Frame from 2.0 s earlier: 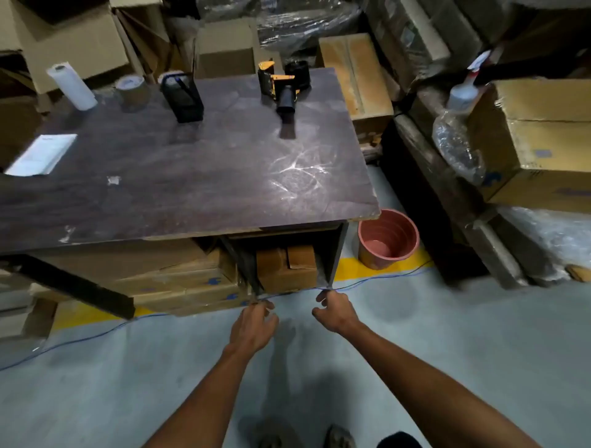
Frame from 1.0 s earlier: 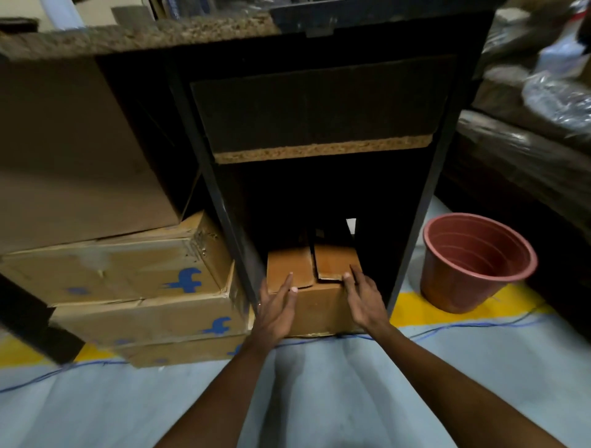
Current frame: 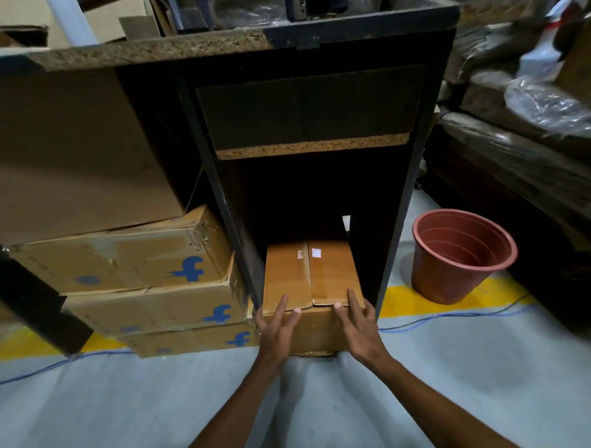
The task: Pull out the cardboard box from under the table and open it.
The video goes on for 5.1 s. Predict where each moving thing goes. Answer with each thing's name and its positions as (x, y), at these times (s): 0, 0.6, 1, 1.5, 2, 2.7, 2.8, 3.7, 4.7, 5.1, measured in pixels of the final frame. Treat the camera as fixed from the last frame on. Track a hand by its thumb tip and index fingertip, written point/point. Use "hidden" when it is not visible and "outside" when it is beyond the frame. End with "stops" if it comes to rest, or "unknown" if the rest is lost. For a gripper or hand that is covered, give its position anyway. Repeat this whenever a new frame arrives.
small brown cardboard box: (310, 291) (311, 295) (312, 298) (316, 312) (317, 318) (326, 369) (327, 369) (335, 407) (332, 413) (328, 412)
left hand: (301, 306)/(287, 292) (298, 302)/(290, 283) (297, 333)/(291, 309) (306, 342)/(293, 317) (309, 338)/(293, 307) (318, 374)/(288, 336) (324, 366)/(288, 330) (341, 410)/(292, 358) (294, 396)/(291, 347) (242, 390)/(238, 342)
right hand: (337, 304)/(351, 286) (329, 298)/(336, 279) (333, 327)/(340, 302) (334, 341)/(347, 310) (323, 339)/(344, 302) (338, 371)/(361, 333) (338, 352)/(359, 320) (336, 392)/(368, 349) (329, 386)/(332, 341) (327, 390)/(330, 338)

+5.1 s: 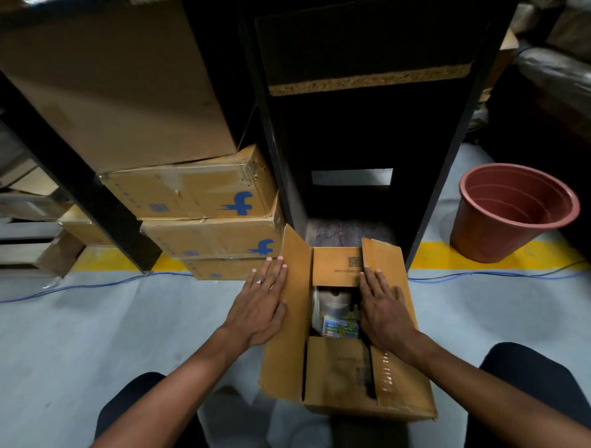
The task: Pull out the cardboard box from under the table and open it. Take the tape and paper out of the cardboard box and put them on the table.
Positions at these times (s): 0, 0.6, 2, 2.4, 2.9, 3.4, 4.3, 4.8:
small brown cardboard box: (356, 328) (355, 330) (358, 333) (360, 331) (358, 334) (359, 347) (361, 341) (362, 340)
left hand: (284, 301)/(282, 265) (307, 305)/(288, 279) (318, 302)/(306, 276) (327, 332)/(310, 274) (324, 370)/(329, 292) (342, 430)/(349, 346) (353, 380)/(337, 310) (341, 328)/(333, 282)
right hand: (356, 312)/(363, 272) (381, 319)/(380, 281) (407, 292)/(414, 292) (404, 334)/(416, 291) (379, 393)/(371, 361) (378, 442)/(369, 403) (368, 410)/(373, 384) (371, 327)/(367, 285)

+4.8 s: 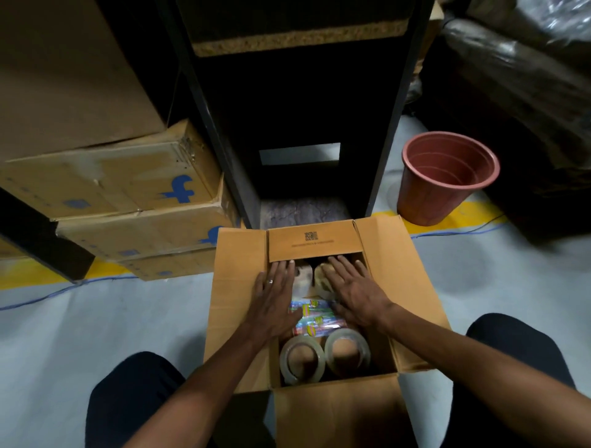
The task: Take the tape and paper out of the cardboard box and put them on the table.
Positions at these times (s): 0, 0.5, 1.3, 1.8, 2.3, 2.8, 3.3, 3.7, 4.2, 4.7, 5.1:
white label paper roll: (301, 279) (301, 279) (301, 279) (301, 279) (297, 276) (298, 276) (298, 276) (298, 273) (294, 250) (275, 184) outside
yellow-topped label paper roll: (323, 279) (323, 279) (323, 279) (323, 279) (324, 278) (326, 278) (327, 277) (327, 274) (332, 248) (357, 165) outside
left hand: (304, 307)/(291, 262) (301, 268)/(286, 223) (288, 261)/(282, 224) (293, 272)/(295, 250) (310, 277)/(304, 254) (307, 288)/(303, 254) (302, 293)/(294, 260) (302, 293)/(296, 257) (309, 280)/(292, 236) (308, 226)/(263, 163) unknown
right hand: (333, 301)/(325, 260) (331, 260)/(331, 218) (327, 261)/(328, 215) (322, 266)/(325, 229) (319, 296)/(328, 257) (325, 294)/(329, 255) (324, 296)/(335, 259) (324, 287)/(333, 262) (335, 274)/(334, 229) (345, 226)/(355, 142) unknown

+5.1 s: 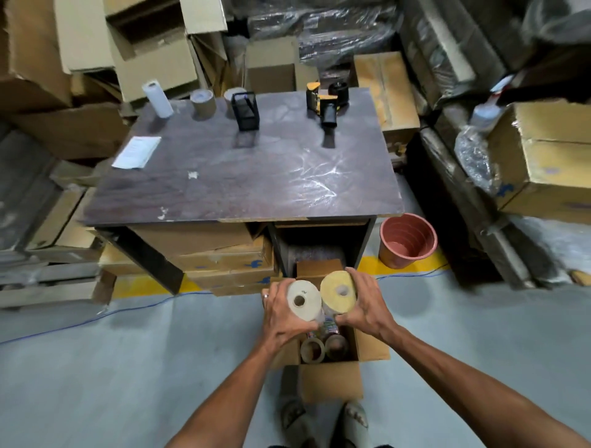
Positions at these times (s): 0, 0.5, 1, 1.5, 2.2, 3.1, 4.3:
white label paper roll: (301, 301) (275, 296) (242, 261) (196, 218) (164, 203) (161, 211) (158, 195)
yellow-topped label paper roll: (340, 292) (333, 286) (288, 245) (211, 191) (164, 165) (159, 174) (170, 184)
left hand: (319, 327)/(296, 286) (298, 328)/(267, 280) (255, 281)/(224, 239) (185, 218)/(164, 184) (143, 191)/(130, 166) (142, 196)/(123, 168) (227, 249)/(230, 236)
right hand: (334, 323)/(347, 272) (326, 319)/(339, 251) (285, 277)/(296, 222) (214, 221)/(228, 181) (170, 193)/(187, 161) (168, 204)/(183, 168) (261, 252)/(268, 226)

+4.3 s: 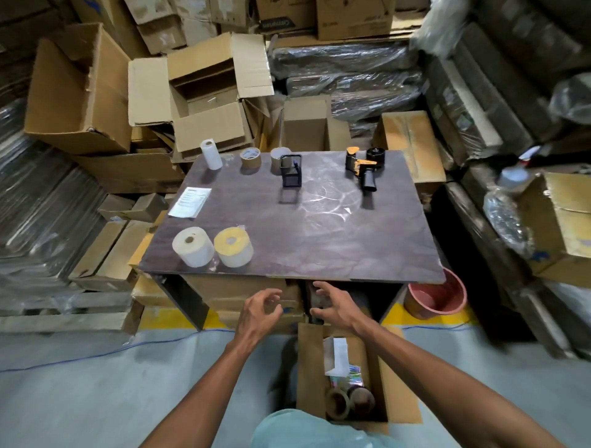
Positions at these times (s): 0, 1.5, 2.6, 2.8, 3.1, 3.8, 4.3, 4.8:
clear tape roll with brown core: (337, 404) (337, 404) (341, 403) (341, 403) (341, 404) (344, 395) (346, 380) (345, 372)
clear tape roll with white printed core: (361, 400) (361, 400) (361, 402) (361, 403) (360, 403) (360, 381) (362, 363) (370, 359)
left hand: (282, 311)/(284, 297) (352, 410)/(352, 400) (348, 413)/(339, 383) (345, 414)/(339, 385) (344, 417)/(338, 386) (353, 413)/(343, 379) (356, 398)/(343, 365) (357, 394)/(342, 354)
right hand: (314, 316)/(318, 288) (375, 409)/(377, 397) (356, 411)/(359, 385) (358, 409)/(359, 385) (360, 402)/(360, 386) (363, 400)/(355, 363) (359, 384)/(357, 346) (363, 378)/(372, 341)

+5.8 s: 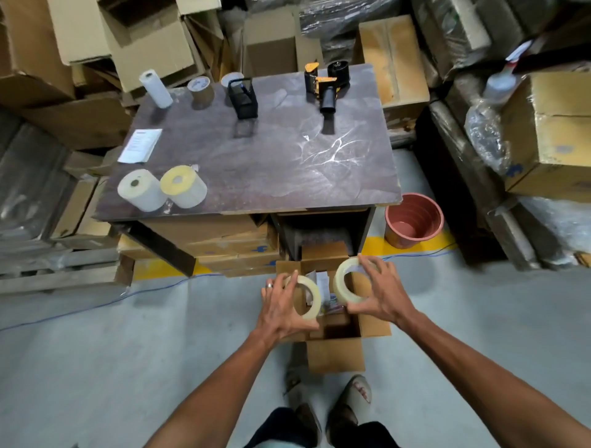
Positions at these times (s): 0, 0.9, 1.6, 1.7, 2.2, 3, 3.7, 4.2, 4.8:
clear tape roll with brown core: (301, 297) (244, 216) (239, 187) (238, 186) (236, 185) stops
clear tape roll with white printed core: (356, 281) (297, 200) (278, 186) stops
left hand: (322, 326)/(295, 272) (255, 231)/(235, 190) (242, 196)/(229, 164) (241, 194)/(229, 162) (241, 193)/(227, 159) (245, 223)/(235, 201) (292, 301)/(291, 280) (297, 306)/(299, 287) (311, 307)/(310, 290)
right hand: (347, 308)/(361, 256) (282, 218)/(299, 176) (259, 196)/(279, 161) (257, 195)/(278, 161) (254, 196)/(275, 159) (276, 228)/(309, 187) (341, 296)/(343, 279) (343, 300)/(343, 285) (340, 299)/(341, 290)

